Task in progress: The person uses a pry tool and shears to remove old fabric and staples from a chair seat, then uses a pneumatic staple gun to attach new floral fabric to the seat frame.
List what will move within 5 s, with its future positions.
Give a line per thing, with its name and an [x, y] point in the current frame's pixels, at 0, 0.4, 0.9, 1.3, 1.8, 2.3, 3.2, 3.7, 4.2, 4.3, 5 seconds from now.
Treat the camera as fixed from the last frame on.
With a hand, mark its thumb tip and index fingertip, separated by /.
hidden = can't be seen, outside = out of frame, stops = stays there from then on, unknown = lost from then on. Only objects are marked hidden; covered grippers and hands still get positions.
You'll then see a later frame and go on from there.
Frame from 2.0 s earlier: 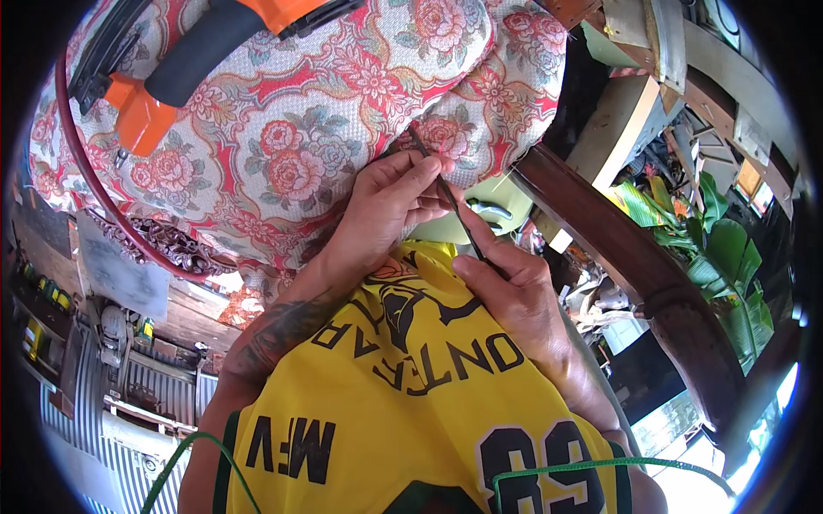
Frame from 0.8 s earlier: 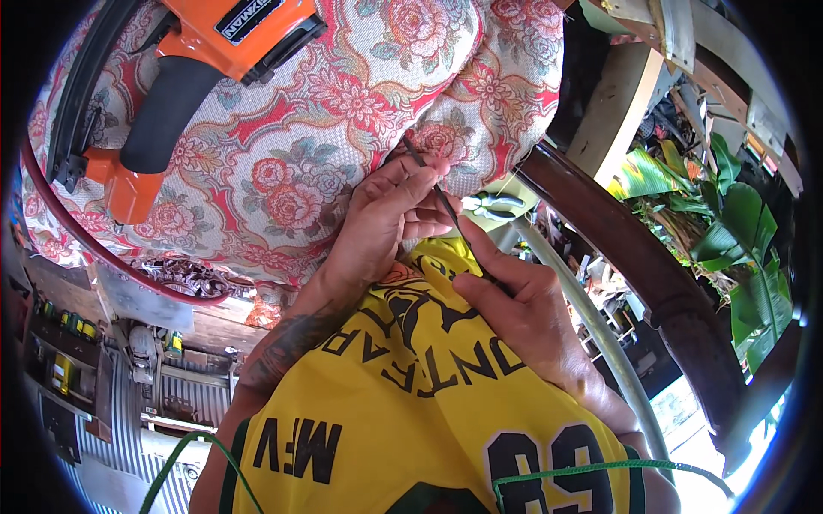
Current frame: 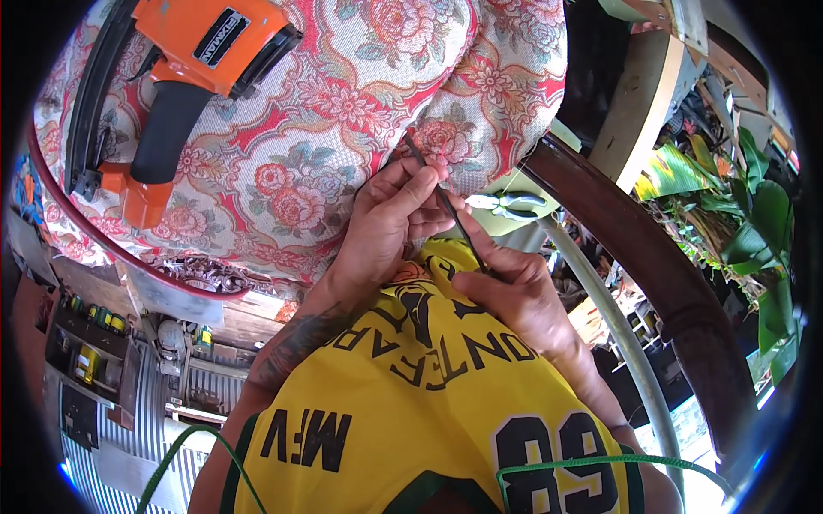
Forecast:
long screwdriver with yellow and black handle: [453, 215] [459, 211] [475, 198] [480, 199] [460, 263] [300, 278] [389, 170] [388, 177] [330, 235] [345, 199] [364, 175]
green and black needle-nose pliers: [502, 204] [502, 204] [502, 204] [502, 204] [502, 204] [496, 187] [495, 232] [526, 249] [445, 205] stops
left hand: [424, 170]/[438, 171] [421, 167]/[440, 169] [431, 158]/[447, 161] [436, 155]/[442, 156] [467, 242]/[476, 215] [300, 272]/[322, 265] [395, 168]/[374, 164] [388, 178]/[374, 165] [380, 210]/[375, 196] [391, 177]/[382, 160] [415, 164]/[405, 146]
right hand: [453, 277]/[453, 217] [471, 275]/[455, 210] [522, 222]/[476, 189] [512, 202]/[475, 198] [481, 272]/[464, 261] [503, 210]/[513, 184] [482, 262]/[478, 254] [507, 276]/[494, 256] [440, 237]/[440, 248] [430, 226]/[439, 245] [430, 222]/[436, 246]

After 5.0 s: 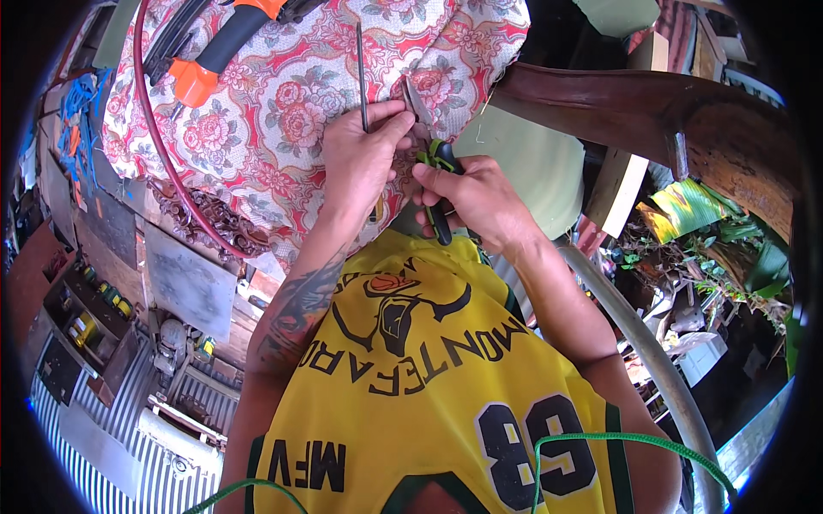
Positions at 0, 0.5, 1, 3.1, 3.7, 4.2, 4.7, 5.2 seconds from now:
long screwdriver with yellow and black handle: [365, 125] [372, 123] [382, 125] [381, 143] [382, 138] [385, 136] [385, 135] [382, 143]
green and black needle-nose pliers: [431, 149] [447, 139] [452, 137] [441, 131] [448, 147] [448, 139] [448, 141] [501, 216]
left hand: [409, 114]/[404, 108] [413, 102]/[411, 105] [412, 110]/[414, 107] [386, 150]/[385, 159] [379, 152]/[383, 160] stops
right hand: [418, 163]/[425, 194] [433, 161]/[454, 195] [430, 147]/[452, 187] [430, 157]/[450, 183] [435, 172]/[450, 196] [430, 154]/[435, 185] [434, 162]/[450, 191] [490, 242]/[509, 249]

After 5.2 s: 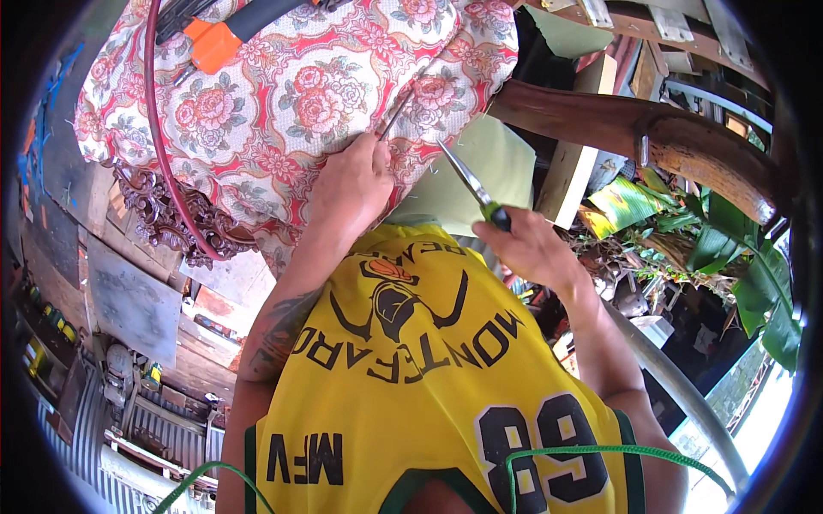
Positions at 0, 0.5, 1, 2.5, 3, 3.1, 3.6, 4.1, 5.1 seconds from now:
long screwdriver with yellow and black handle: [381, 139] [300, 173] [336, 190] [195, 137] [299, 38] [302, 36] [289, 37] stops
green and black needle-nose pliers: [489, 208] [497, 186] [515, 233] [482, 187] [498, 163] stops
left hand: [378, 145]/[377, 156] [322, 172]/[317, 178] [363, 185]/[352, 185] [207, 157]/[202, 119] [298, 54]/[314, 26] [319, 62]/[343, 37] [406, 66]/[431, 41] [392, 128]/[408, 91] [378, 115]/[388, 90]
right hand: [480, 231]/[491, 238] [466, 191]/[491, 180] [506, 224]/[486, 197] [464, 196]/[472, 162] [475, 204]/[482, 183] [476, 206]/[482, 188] [455, 176]/[460, 160] [464, 152]/[465, 137] [414, 127]/[411, 82]

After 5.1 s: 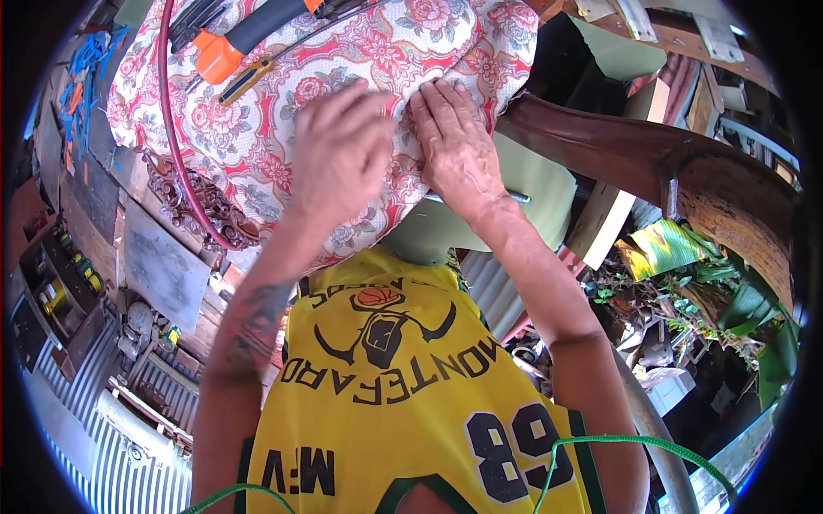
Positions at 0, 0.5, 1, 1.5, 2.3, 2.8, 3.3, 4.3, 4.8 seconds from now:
orange and black pneumatic staple gun: [257, 21] [257, 21] [257, 21] [257, 21] [257, 21] [257, 21] [257, 21] [265, 2] [212, 1]
red air hose: [168, 123] [168, 123] [168, 123] [168, 123] [147, 112] [116, 71] [150, 219] [256, 255] [186, 158]
left hand: [379, 131]/[392, 104] [397, 88]/[417, 75] [404, 101]/[424, 85] [391, 87]/[409, 69] unknown
right hand: [421, 144]/[417, 96] [426, 143]/[416, 101] [430, 144]/[415, 110] [412, 155]/[410, 111] [424, 142]/[415, 110] outside [202, 57]/[215, 52] outside outside

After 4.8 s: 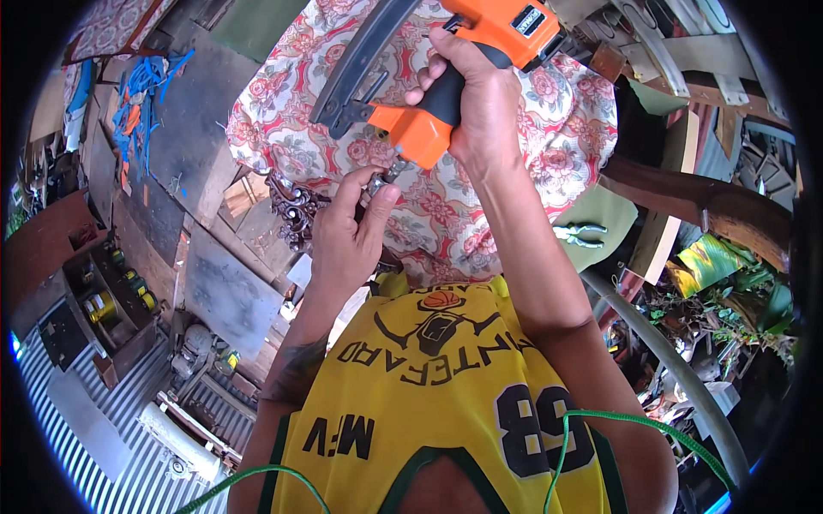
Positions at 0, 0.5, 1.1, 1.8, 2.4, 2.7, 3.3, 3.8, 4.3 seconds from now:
orange and black pneumatic staple gun: [444, 62] [504, 133] [490, 211] [647, 295] [628, 239] [618, 235] [614, 193] [595, 175] [592, 172]
red air hose: [377, 184] [408, 222] [486, 270] [575, 328] [590, 310] [595, 302] [608, 284] [604, 278] [595, 273]
left hand: [389, 191]/[380, 172] [442, 245]/[429, 225] [431, 289]/[440, 286] [534, 138]/[548, 126] [523, 161]/[539, 142] [529, 175]/[539, 145] unknown
right hand: [442, 34]/[438, 43] [486, 100]/[479, 103] [434, 232]/[434, 216] [623, 340]/[653, 294] [618, 271]/[627, 243] [612, 266]/[613, 246] [602, 222]/[602, 205] [581, 199]/[582, 178] [580, 195]/[580, 174]

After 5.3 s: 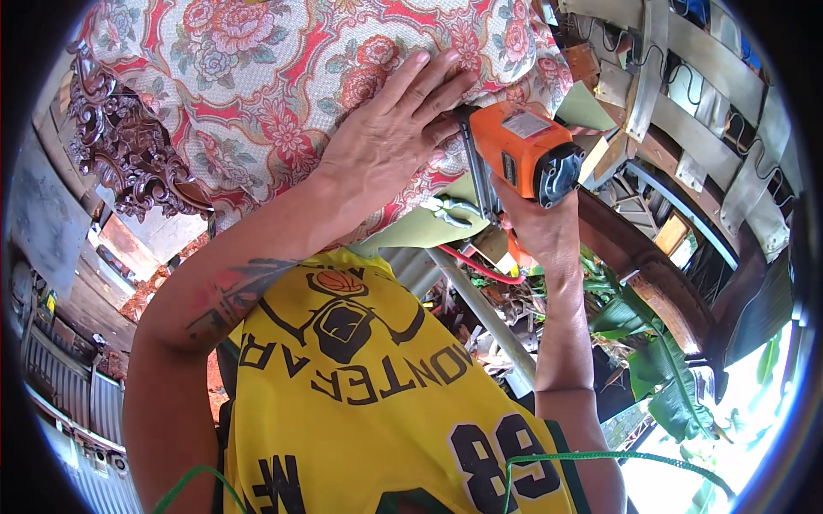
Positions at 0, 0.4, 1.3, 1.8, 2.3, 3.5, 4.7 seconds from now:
orange and black pneumatic staple gun: [518, 157] [521, 154] [467, 175] [459, 178] [495, 178] [528, 166] [524, 192]
red air hose: [481, 267] [482, 271] hidden hidden hidden [494, 265] [503, 276]
left hand: [430, 147]/[457, 108] [430, 147]/[456, 108] [405, 128]/[403, 112] [445, 101]/[477, 60] [422, 151]/[427, 122] [422, 154]/[444, 115] [468, 100]/[494, 68]
right hand: [494, 180]/[503, 150] [493, 175]/[497, 150] [460, 205]/[484, 160] [454, 213]/[479, 170] [471, 221]/[485, 172] [499, 194]/[509, 167] [498, 221]/[502, 205]

